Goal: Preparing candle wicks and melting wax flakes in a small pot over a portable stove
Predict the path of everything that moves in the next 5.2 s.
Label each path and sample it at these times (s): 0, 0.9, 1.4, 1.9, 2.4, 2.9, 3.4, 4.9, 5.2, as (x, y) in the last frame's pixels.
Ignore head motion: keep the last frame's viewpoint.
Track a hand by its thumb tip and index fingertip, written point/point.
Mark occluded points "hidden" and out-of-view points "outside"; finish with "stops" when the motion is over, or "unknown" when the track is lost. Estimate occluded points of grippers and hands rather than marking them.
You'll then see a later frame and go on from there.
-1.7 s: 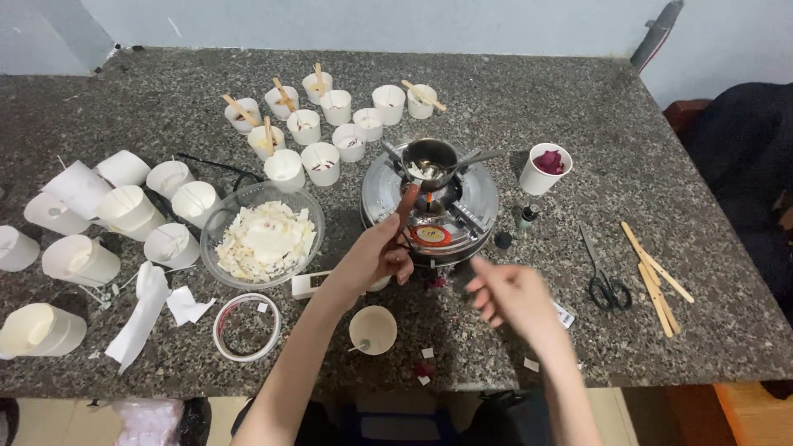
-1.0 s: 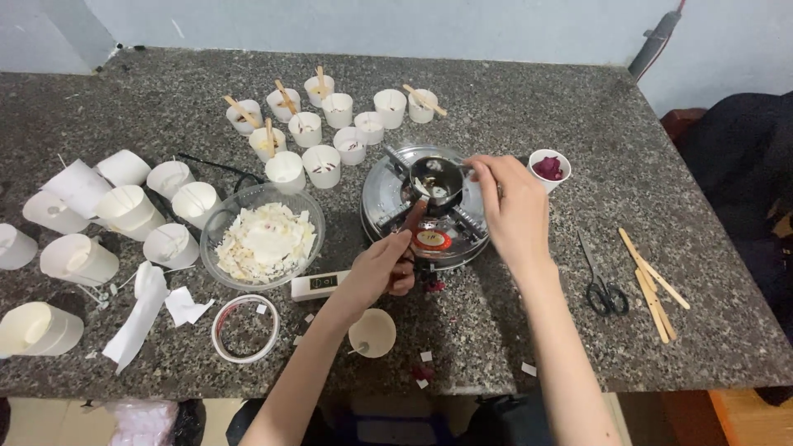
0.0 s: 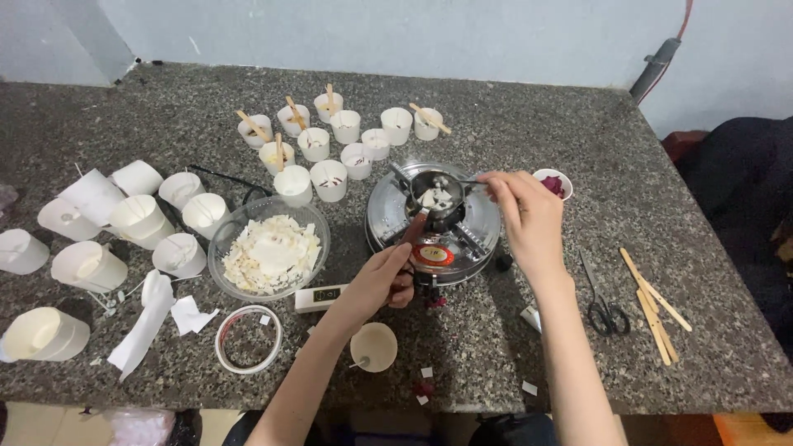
metal spoon: (461, 183) (466, 195) (466, 189) (458, 199) (458, 197) (456, 194) (453, 199) (468, 191) (465, 189)
right hand: (496, 177)/(478, 184) (507, 168)/(485, 182) (507, 173)/(488, 181) (488, 192)/(472, 197) (489, 189)/(471, 198) (492, 188)/(473, 194) (488, 191)/(469, 199) (508, 180)/(486, 184) (504, 184)/(480, 189)

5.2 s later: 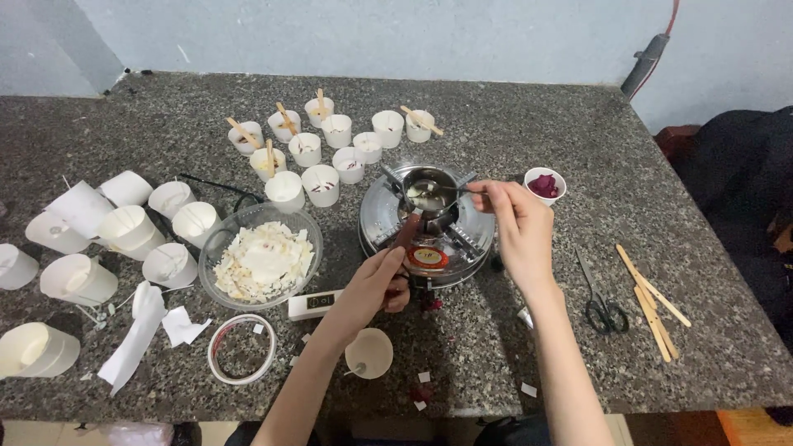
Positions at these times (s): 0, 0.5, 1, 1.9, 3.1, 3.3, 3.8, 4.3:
left hand: (398, 253)/(418, 254) (400, 250)/(414, 274) (396, 249)/(419, 264) (401, 252)/(419, 252) (400, 253)/(420, 251) (404, 253)/(411, 253) (400, 254)/(424, 258) (404, 249)/(420, 250)
right hand: (495, 182)/(470, 187) (484, 187)/(467, 194) (483, 179)/(468, 193) (475, 191)/(462, 195) (495, 186)/(474, 190) (487, 186)/(468, 191) (491, 180)/(474, 190) (485, 185)/(465, 194)

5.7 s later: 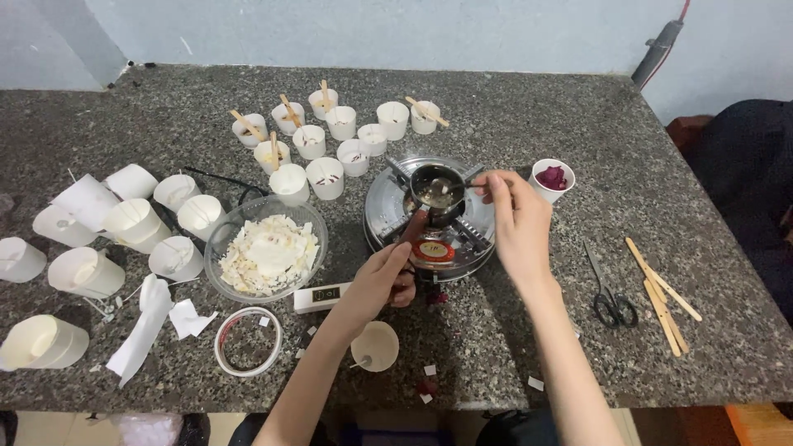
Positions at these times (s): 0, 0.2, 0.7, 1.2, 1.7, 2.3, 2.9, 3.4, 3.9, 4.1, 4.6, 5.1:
metal spoon: (460, 186) (461, 194) (461, 192) (463, 188) (452, 187) (457, 185) (459, 185) (464, 197) (465, 189) (458, 191) (458, 194) (457, 203)
left hand: (408, 245)/(417, 244) (405, 245)/(417, 243) (404, 248)/(424, 245) (404, 249)/(422, 249) (405, 249)/(422, 253) (403, 253)/(417, 249) (405, 254)/(422, 268) (408, 255)/(426, 255) (404, 258)/(414, 249) (404, 257)/(419, 248) (406, 254)/(425, 254) (403, 254)/(423, 257)
right hand: (498, 175)/(477, 181) (498, 174)/(476, 185) (498, 174)/(480, 187) (498, 179)/(480, 181) (478, 184)/(464, 185) (487, 172)/(472, 180) (493, 158)/(477, 175) (496, 175)/(478, 189) (497, 177)/(482, 184) (489, 179)/(473, 184) (489, 191)/(473, 191) (495, 200)/(478, 207)

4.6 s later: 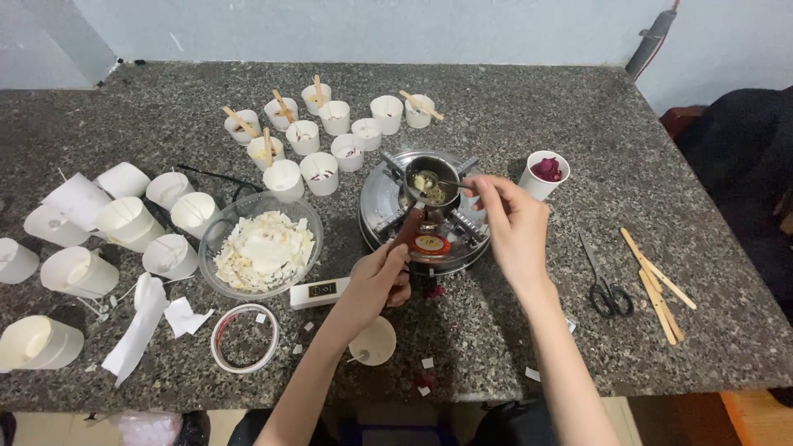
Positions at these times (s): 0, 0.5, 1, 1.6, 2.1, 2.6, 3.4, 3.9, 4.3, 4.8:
right hand: (483, 181)/(467, 182) (490, 191)/(473, 198) (486, 187)/(472, 196) (479, 191)/(466, 197) (488, 184)/(472, 192) (486, 187)/(472, 198) (460, 193)/(449, 198) (480, 184)/(463, 187) (476, 192)/(463, 198) (491, 170)/(474, 181)

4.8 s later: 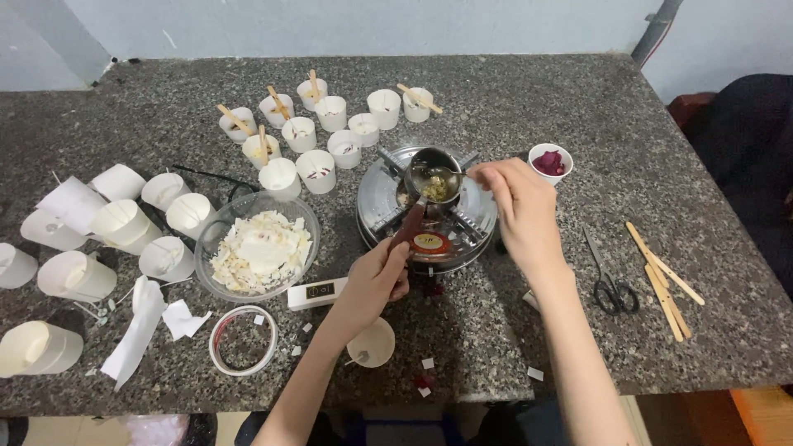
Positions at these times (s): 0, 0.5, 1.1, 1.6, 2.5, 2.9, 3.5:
left hand: (400, 246)/(419, 247) (401, 246)/(416, 239) (398, 245)/(411, 240) (395, 243)/(410, 236) (397, 244)/(417, 251) (396, 244)/(416, 251) (400, 243)/(403, 261)
right hand: (490, 166)/(472, 177) (485, 118)/(473, 147) (501, 135)/(478, 160) (492, 149)/(468, 168) (483, 141)/(469, 150) (470, 148)/(457, 150) (475, 169)/(460, 177)

